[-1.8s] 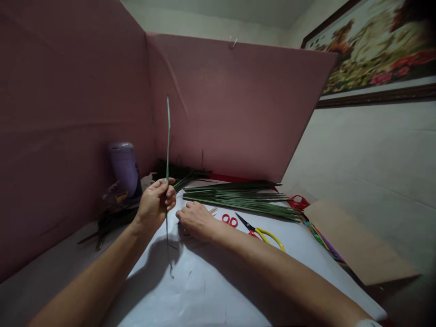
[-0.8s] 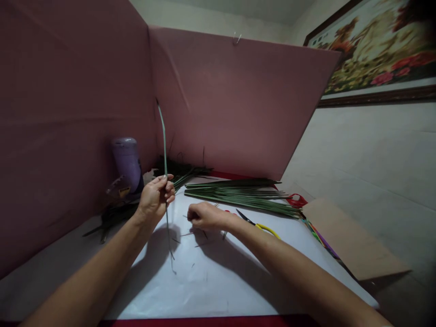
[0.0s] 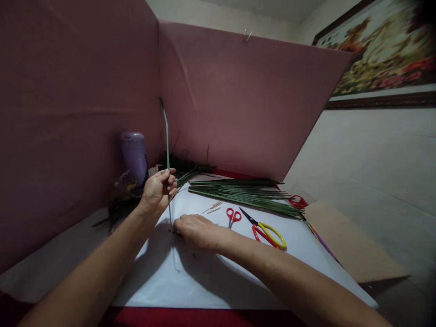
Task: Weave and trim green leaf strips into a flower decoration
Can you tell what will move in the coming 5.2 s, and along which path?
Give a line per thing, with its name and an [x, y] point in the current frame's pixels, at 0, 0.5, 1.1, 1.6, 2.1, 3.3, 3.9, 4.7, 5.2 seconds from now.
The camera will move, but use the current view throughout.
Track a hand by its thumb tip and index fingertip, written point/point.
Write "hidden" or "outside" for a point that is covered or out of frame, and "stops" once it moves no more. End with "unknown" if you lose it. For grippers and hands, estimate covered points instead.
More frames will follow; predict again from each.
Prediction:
long green leaf strip: [168, 173] [174, 177] [200, 188] [203, 194] [214, 204] [222, 216] stops
thin leaf scraps: [183, 237] [236, 219] [343, 258] hidden hidden hidden hidden hidden hidden
red and yellow scissors: [263, 231] [263, 231] [263, 231] [258, 225] [252, 210] stops
left hand: [172, 172]/[173, 171] [176, 175]/[179, 174] [203, 188]/[206, 188] [207, 194]/[207, 194] [217, 201]/[216, 203] [226, 214]/[223, 218] [226, 211]/[230, 213] [227, 216]/[230, 213] [228, 215]/[231, 213]
right hand: [183, 238]/[179, 237] [240, 222]/[231, 219] [346, 264]/[339, 262] [273, 230]/[269, 234] [227, 213]/[227, 223] [226, 224]/[221, 233] stops

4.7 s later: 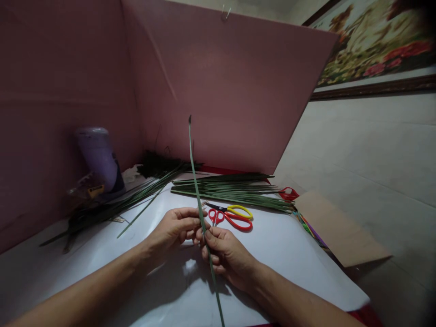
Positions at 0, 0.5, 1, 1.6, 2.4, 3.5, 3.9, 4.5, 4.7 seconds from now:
left hand: [205, 222]/[210, 217] [205, 221]/[210, 218] [202, 221]/[201, 224] [205, 235]/[202, 236] [211, 230]/[199, 237] [206, 223]/[203, 231] [205, 218]/[203, 228] [205, 216]/[207, 223] [205, 214]/[205, 224]
right hand: [206, 229]/[199, 240] [204, 231]/[199, 241] [201, 234]/[196, 245] [205, 237]/[208, 249] [207, 234]/[210, 248] [204, 234]/[208, 248] [199, 240]/[206, 253] stops

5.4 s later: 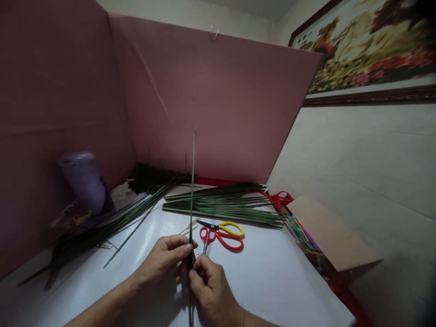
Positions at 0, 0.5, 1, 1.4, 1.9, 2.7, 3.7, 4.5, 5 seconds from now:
long green leaf strip: [191, 238] [184, 236] [183, 235] [184, 224] [183, 176] hidden hidden hidden hidden
green palm frond: [223, 208] [223, 208] [223, 208] [223, 208] [223, 208] [223, 208] [226, 208] [227, 219] [227, 219]
left hand: [194, 246]/[196, 248] [190, 238]/[181, 250] [187, 234]/[188, 245] [190, 243]/[194, 245] [189, 241]/[195, 236] [190, 240]/[195, 239] [186, 224]/[187, 220] [191, 211]/[189, 206] [187, 211]/[186, 214]
right hand: [189, 271]/[192, 280] [184, 272]/[188, 283] [186, 269]/[189, 282] [188, 266]/[188, 274] [231, 234]/[226, 239] [229, 200]/[228, 200] [239, 217]/[231, 217] [234, 234]/[227, 233] [231, 234]/[227, 234]

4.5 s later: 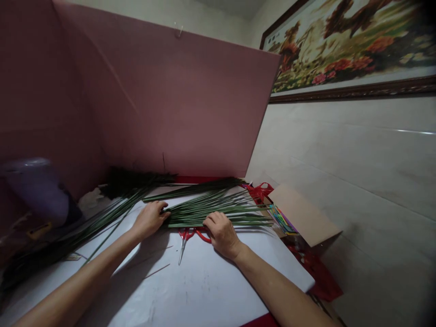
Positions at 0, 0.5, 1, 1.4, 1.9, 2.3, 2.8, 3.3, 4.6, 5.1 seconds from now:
green palm frond: [208, 214] [206, 214] [202, 213] [202, 212] [199, 211] [202, 211] [202, 211] [203, 212] [203, 211] [206, 209]
long green leaf strip: hidden hidden hidden hidden hidden hidden hidden [204, 172] [202, 171] [195, 171]
left hand: [168, 211]/[168, 206] [164, 212]/[165, 214] [168, 194]/[170, 196] [168, 186]/[172, 189] [162, 180]/[164, 182] [179, 190]/[176, 193] [185, 197]/[182, 195] [186, 192]/[179, 191] [181, 192]/[178, 192] [179, 192]/[176, 192]

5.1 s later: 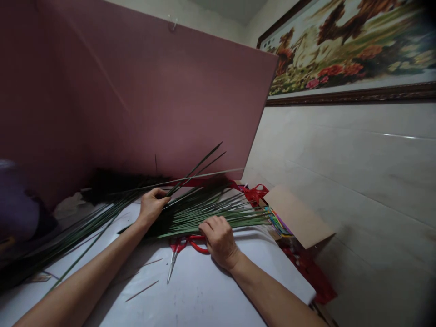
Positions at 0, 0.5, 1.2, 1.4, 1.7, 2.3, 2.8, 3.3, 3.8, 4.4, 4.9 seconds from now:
long green leaf strip: [189, 174] [186, 177] [189, 177] [191, 178] [195, 180] [198, 193] [186, 169] [193, 178] [193, 175] [164, 161] [191, 176]
long green leaf strip: [194, 176] [192, 178] [195, 181] [199, 181] [203, 182] [205, 198] [194, 171] [202, 178] [203, 177] [204, 184] [209, 183]
left hand: [172, 197]/[168, 197] [172, 197]/[169, 195] [173, 198]/[171, 196] [174, 197]/[173, 196] [176, 198]/[177, 195] [177, 206]/[183, 201] [173, 194]/[174, 188] [178, 195]/[177, 196] [179, 200]/[177, 203] [172, 193]/[168, 197] [172, 212]/[168, 214]
right hand: [204, 229]/[199, 231] [204, 225]/[197, 226] [207, 231]/[198, 227] [204, 229]/[197, 227] [198, 219]/[195, 207] [195, 173]/[190, 159] [181, 196]/[184, 199] [181, 192]/[184, 197] [179, 194]/[181, 199] [181, 195]/[184, 200] [184, 196]/[187, 200]

